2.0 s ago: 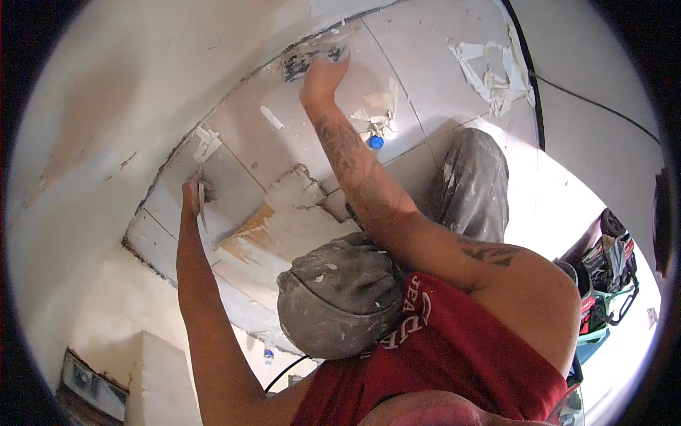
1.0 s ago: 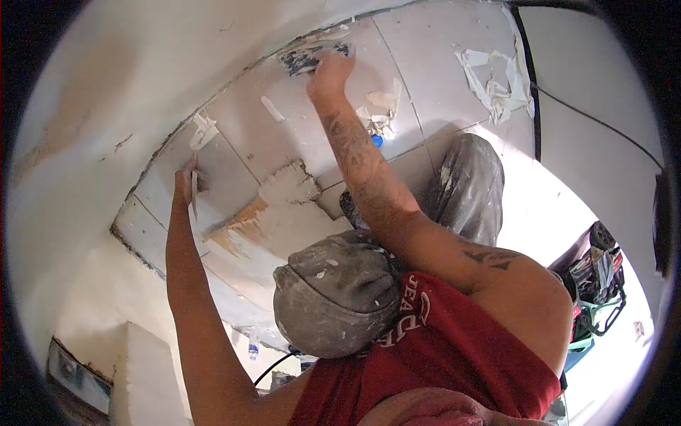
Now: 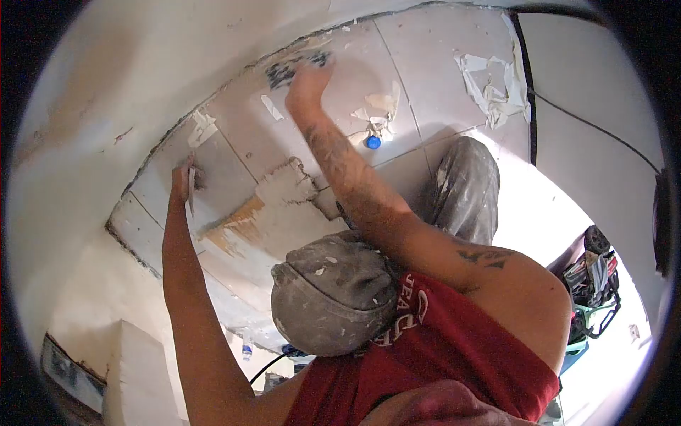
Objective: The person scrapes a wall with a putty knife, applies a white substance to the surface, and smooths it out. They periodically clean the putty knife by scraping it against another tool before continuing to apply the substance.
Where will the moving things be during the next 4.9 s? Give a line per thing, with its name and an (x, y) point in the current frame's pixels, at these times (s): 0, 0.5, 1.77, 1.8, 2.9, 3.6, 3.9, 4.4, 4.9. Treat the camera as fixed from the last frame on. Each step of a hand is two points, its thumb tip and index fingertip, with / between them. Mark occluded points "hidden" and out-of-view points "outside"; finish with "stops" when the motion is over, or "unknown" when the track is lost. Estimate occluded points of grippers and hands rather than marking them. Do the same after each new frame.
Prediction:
dark putty scraper blade: (295, 68) (264, 51) (209, 103) (212, 108) (277, 119) (324, 138) (295, 136) (285, 179) (289, 185)
silver putty scraper blade: (191, 185) (192, 188) (191, 186) (191, 186) (255, 149) (294, 202) (289, 257) (299, 283) (308, 277)
left hand: (192, 155)/(199, 167) (193, 154)/(199, 170) (191, 154)/(198, 164) (191, 154)/(198, 163) (233, 152)/(240, 144) (278, 195)/(284, 182) (286, 258)/(285, 249) (301, 284)/(298, 279) (321, 275)/(311, 265)
right hand: (300, 59)/(320, 48) (239, 67)/(278, 44) (215, 123)/(233, 72) (216, 129)/(232, 78) (297, 132)/(263, 95) (354, 126)/(309, 133) (325, 126)/(283, 138) (306, 165)/(273, 182) (314, 175)/(281, 192)

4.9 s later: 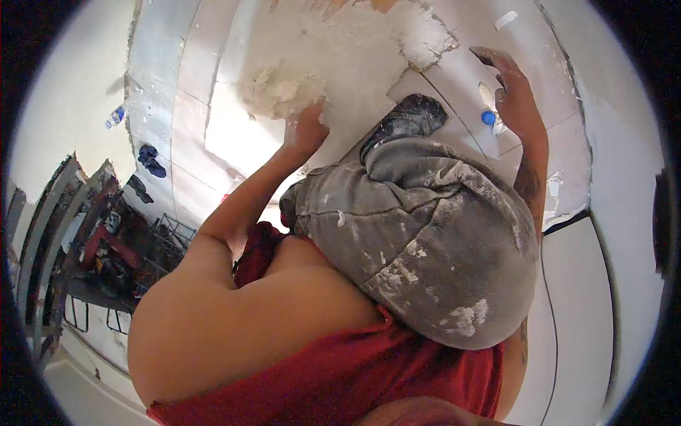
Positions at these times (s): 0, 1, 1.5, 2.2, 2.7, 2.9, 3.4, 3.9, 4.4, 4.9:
dark putty scraper blade: (487, 62) (560, 98) (514, 93) (548, 111) (585, 120) (575, 110) (576, 134) (556, 156) (544, 109) (510, 122)
silver putty scraper blade: (303, 106) (506, 71) (487, 49) (540, 76) (527, 76) (519, 73) (499, 88) (506, 69) (513, 72) (519, 42)
left hand: (318, 120)/(323, 101) (513, 50)/(504, 46) (498, 36)/(486, 32) (541, 51)/(543, 56) (535, 56)/(530, 56) (530, 57)/(522, 50) (523, 72)/(519, 70) (525, 43)/(525, 45) (530, 54)/(519, 52) (520, 28)/(518, 33)
right hand: (506, 91)/(480, 53) (564, 128)/(563, 79) (522, 121)/(513, 77) (538, 128)/(559, 96) (579, 152)/(594, 109) (570, 140)/(579, 97) (578, 161)/(578, 111) (570, 183)/(559, 141) (545, 133)/(550, 97) (521, 145)/(508, 112)

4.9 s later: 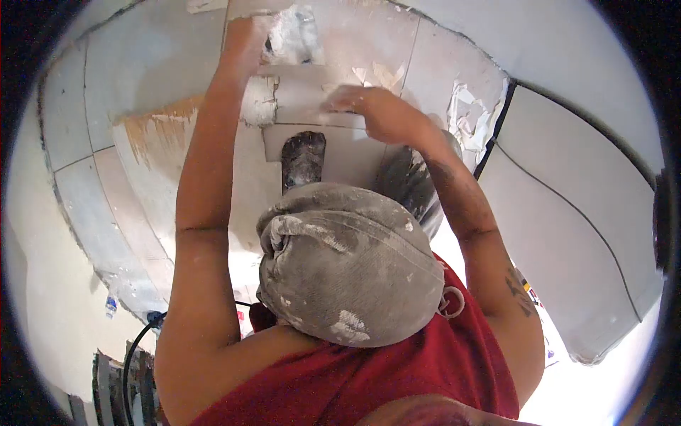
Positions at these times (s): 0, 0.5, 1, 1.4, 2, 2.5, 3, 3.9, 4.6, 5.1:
dark putty scraper blade: (338, 104) (383, 53) (394, 46) (344, 80) outside outside outside outside outside outside
silver putty scraper blade: (292, 35) (338, 43) (339, 14) (324, 5) (126, 68) (121, 77) (123, 74) (121, 77) stops
left hand: (279, 26)/(285, 29) (320, 24)/(333, 18) (324, 7)/(324, 1) outside (111, 67)/(105, 63) (108, 73)/(100, 73) (101, 68)/(102, 74) (110, 88)/(103, 87) (109, 75)/(98, 70) (112, 70)/(98, 72)
right hand: (367, 109)/(328, 100) (382, 72)/(373, 30) (410, 76)/(394, 24) (369, 96)/(333, 61) outside outside outside outside outside outside

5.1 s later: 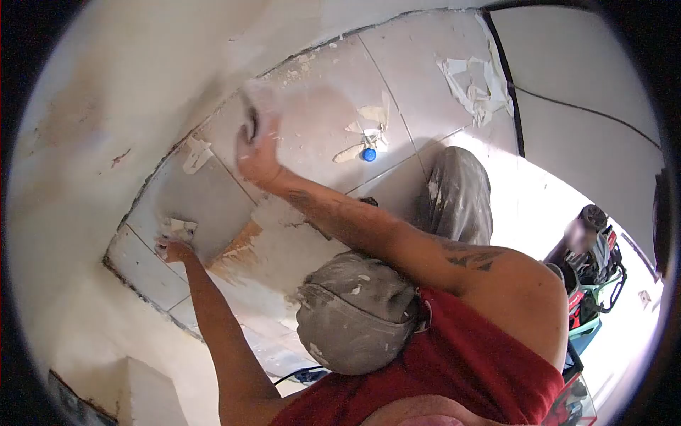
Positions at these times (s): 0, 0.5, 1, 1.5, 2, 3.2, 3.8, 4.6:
dark putty scraper blade: (251, 115) (301, 48) (210, 108) (314, 57) (295, 48) (261, 84) (202, 139) (214, 106)
right hand: (241, 123)/(257, 80) (273, 71)/(314, 38) (203, 131)/(212, 90) (303, 74)/(334, 44) (271, 67)/(310, 31) (249, 104)/(272, 67) (202, 162)/(210, 117) (205, 123)/(225, 81)

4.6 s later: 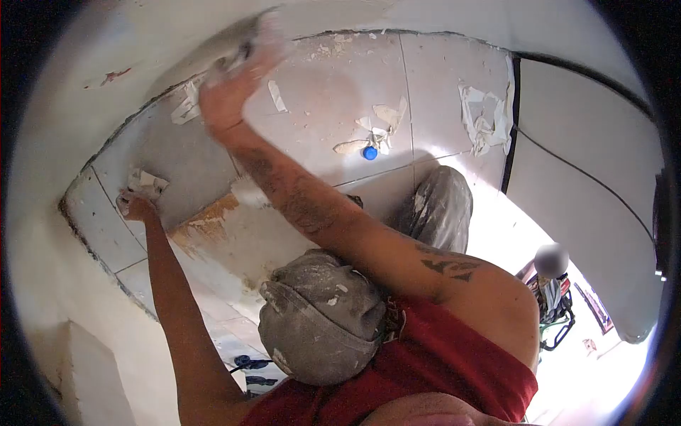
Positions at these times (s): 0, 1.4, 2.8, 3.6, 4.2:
dark putty scraper blade: (243, 51) (237, 58) (342, 142) (323, 183) (290, 70)
silver putty scraper blade: (146, 185) (146, 186) (278, 184) (196, 140) (124, 212)
left hand: (131, 191)/(120, 191) (132, 188)/(120, 193) (251, 183)/(254, 166) (177, 148)/(181, 143) (116, 221)/(112, 225)
right hand: (224, 68)/(268, 29) (229, 76)/(249, 27) (364, 140)/(313, 134) (345, 183)/(305, 177) (278, 84)/(318, 48)

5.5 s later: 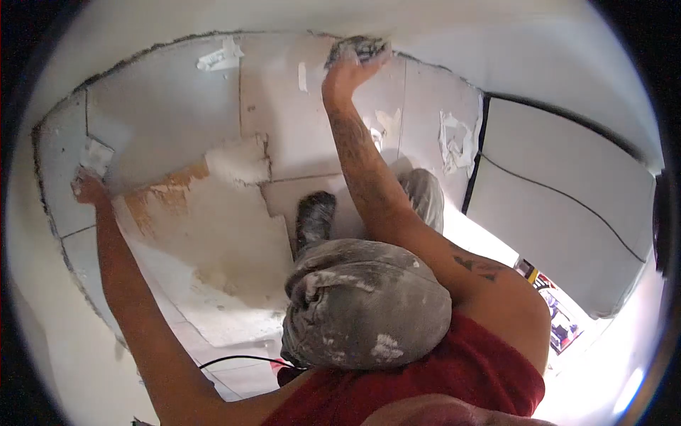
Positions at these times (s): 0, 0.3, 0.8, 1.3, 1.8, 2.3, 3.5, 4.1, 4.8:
dark putty scraper blade: (356, 50) (356, 36) (323, 17) (224, 19) (360, 30) (265, 5) (218, 28) (364, 71) (353, 108)
silver putty scraper blade: (95, 158) (92, 162) (92, 168) (91, 167) (90, 169) (91, 166) (90, 171) (185, 101) (306, 100)
left hand: (87, 177)/(80, 175) (81, 170)/(78, 173) (82, 173)/(80, 177) (83, 174)/(79, 181) (92, 182)/(79, 181) (79, 169)/(78, 180) (90, 180)/(79, 184) (160, 107)/(156, 100) (287, 94)/(267, 77)
right hand: (345, 52)/(381, 42) (339, 40)/(379, 35) (297, 24)/(342, 16) (200, 40)/(239, 3) (348, 28)/(385, 33) (247, 17)/outside (198, 44)/(231, 14) (379, 89)/(389, 49) (370, 121)/(346, 92)

